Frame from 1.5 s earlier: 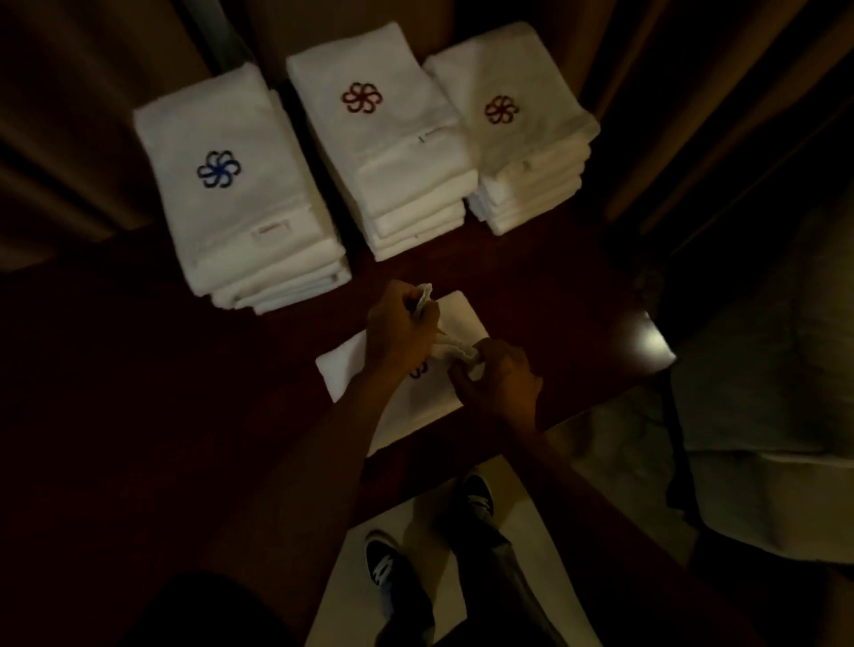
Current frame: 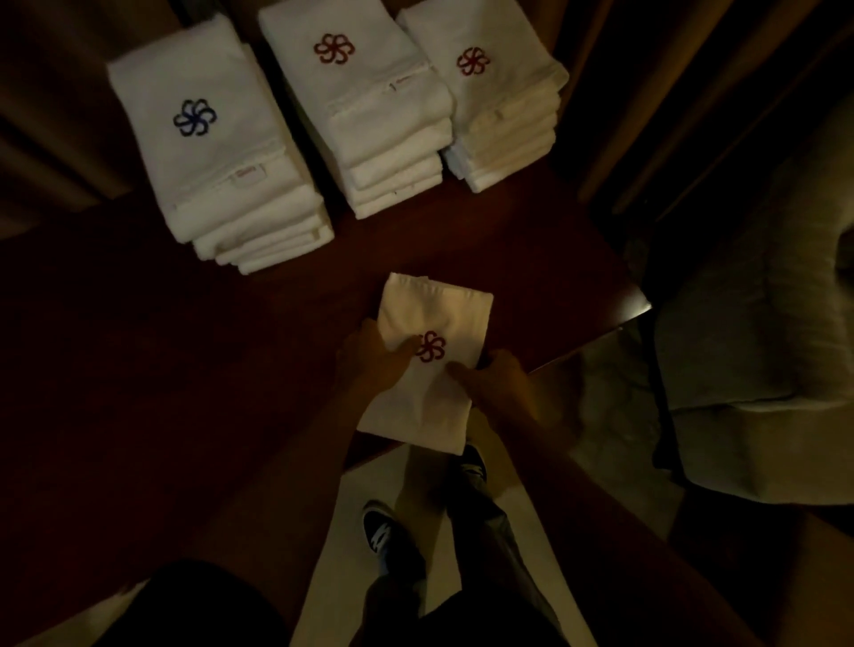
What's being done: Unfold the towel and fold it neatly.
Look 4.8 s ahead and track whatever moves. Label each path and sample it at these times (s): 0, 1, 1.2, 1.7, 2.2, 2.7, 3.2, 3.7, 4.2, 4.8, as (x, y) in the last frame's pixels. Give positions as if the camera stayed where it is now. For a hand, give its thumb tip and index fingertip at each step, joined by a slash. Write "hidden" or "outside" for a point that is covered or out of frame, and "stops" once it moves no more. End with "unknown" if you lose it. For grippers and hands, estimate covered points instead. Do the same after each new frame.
white towel with red flower: (426, 363) (431, 246) (451, 173) (528, 27) (515, 6) (500, 37) (491, 44) (487, 10) (487, 34) (499, 14)
left hand: (417, 334)/(376, 328) (411, 224)/(393, 176) (426, 144)/(404, 90) (515, 19)/outside outside (489, 35)/(441, 1) (478, 10)/outside outside outside (494, 32)/(471, 40)
right hand: (445, 361)/(472, 361) (480, 235)/(494, 198) (491, 156)/(518, 112) (554, 12)/outside outside (527, 17)/outside (507, 10)/outside outside (499, 13)/outside (536, 16)/outside

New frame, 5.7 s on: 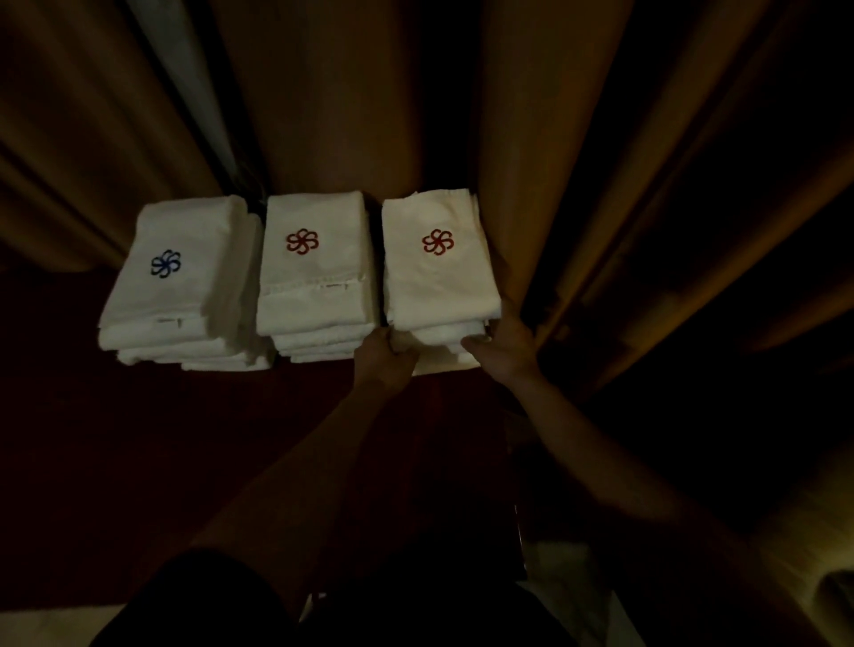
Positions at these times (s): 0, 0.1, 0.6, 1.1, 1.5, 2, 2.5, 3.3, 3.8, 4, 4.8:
left hand: (413, 348)/(398, 340) (413, 345)/(401, 338) (417, 336)/(396, 316) (398, 304)/(396, 295) (404, 310)/(388, 296) (415, 333)/(390, 319) (410, 317)/(396, 322) (358, 320)/(323, 301) (296, 356)/(253, 328) (291, 351)/(256, 319) (285, 330)/(266, 300)
right hand: (466, 338)/(489, 299) (473, 336)/(491, 296) (477, 318)/(486, 299) (466, 297)/(476, 283) (468, 305)/(477, 293) (456, 325)/(473, 322) (478, 320)/(483, 313) (409, 314)/(445, 271) (343, 344)/(365, 315) (339, 346)/(372, 312) (332, 343)/(348, 314)

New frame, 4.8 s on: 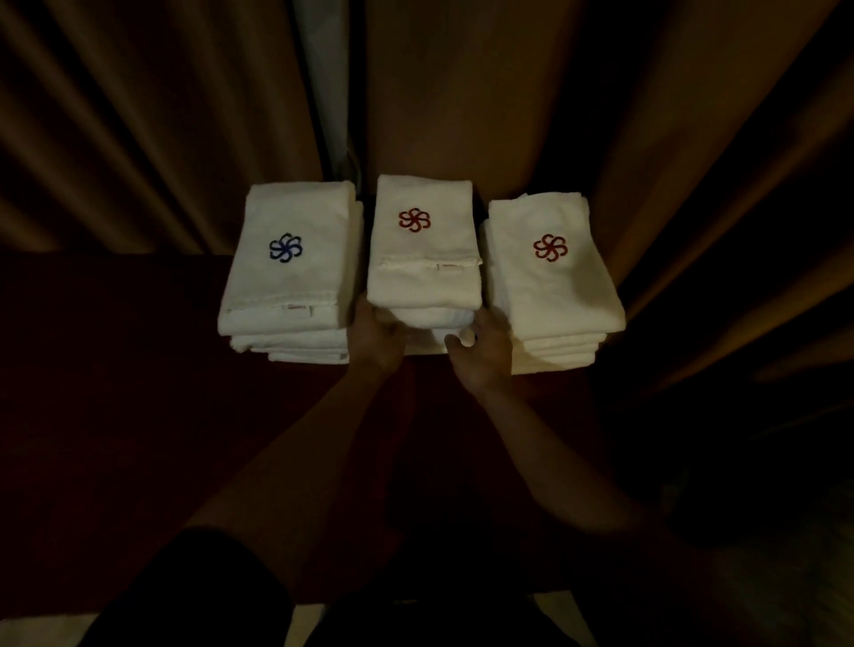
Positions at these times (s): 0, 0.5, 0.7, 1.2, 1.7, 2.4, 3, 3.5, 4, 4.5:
left hand: (402, 322)/(379, 291) (402, 300)/(391, 281) (390, 302)/(394, 297) (397, 331)/(385, 350) (253, 353)/(218, 344) (247, 318)/(244, 293) (246, 311)/(246, 297) (254, 311)/(252, 313) (232, 282)/(240, 288) (254, 261)/(231, 232)
right hand: (450, 337)/(463, 308) (474, 307)/(474, 300) (479, 310)/(479, 300) (447, 323)/(459, 296) (329, 358)/(358, 322) (321, 316)/(331, 325) (311, 326)/(333, 308) (314, 315)/(334, 304) (295, 282)/(312, 270) (288, 274)/(325, 239)

